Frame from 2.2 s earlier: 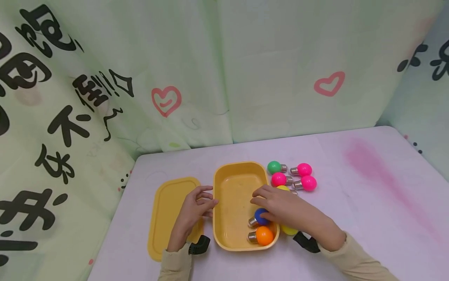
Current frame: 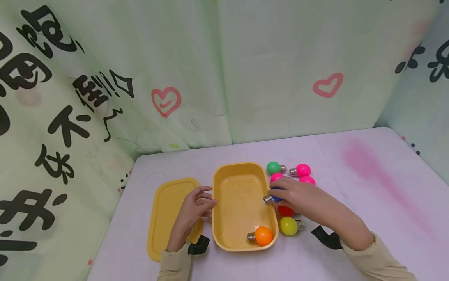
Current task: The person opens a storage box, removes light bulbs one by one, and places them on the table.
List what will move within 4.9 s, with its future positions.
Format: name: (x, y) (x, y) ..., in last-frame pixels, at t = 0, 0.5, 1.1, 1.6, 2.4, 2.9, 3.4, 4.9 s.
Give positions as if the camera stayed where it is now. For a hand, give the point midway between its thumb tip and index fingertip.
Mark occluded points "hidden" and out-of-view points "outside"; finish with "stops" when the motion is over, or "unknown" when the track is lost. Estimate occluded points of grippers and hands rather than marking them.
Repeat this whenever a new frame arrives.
blue light bulb: (274, 196) (294, 194) (308, 197) (309, 200) stops
orange light bulb: (262, 236) (262, 236) (262, 236) (262, 236) (262, 236) (262, 236) (262, 236) (257, 227)
right hand: (280, 202) (295, 198) (309, 202) (310, 204) (297, 201) (281, 208) (269, 216) (262, 226)

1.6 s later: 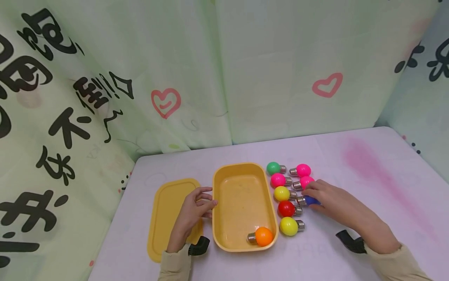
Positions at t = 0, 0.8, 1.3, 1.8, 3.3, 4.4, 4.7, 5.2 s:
orange light bulb: (262, 237) (262, 237) (262, 237) (262, 237) (257, 227) (290, 205) (298, 208) (311, 213)
right hand: (310, 204) (296, 201) (281, 208) (269, 216) (262, 226) (293, 212) (302, 214) (313, 217)

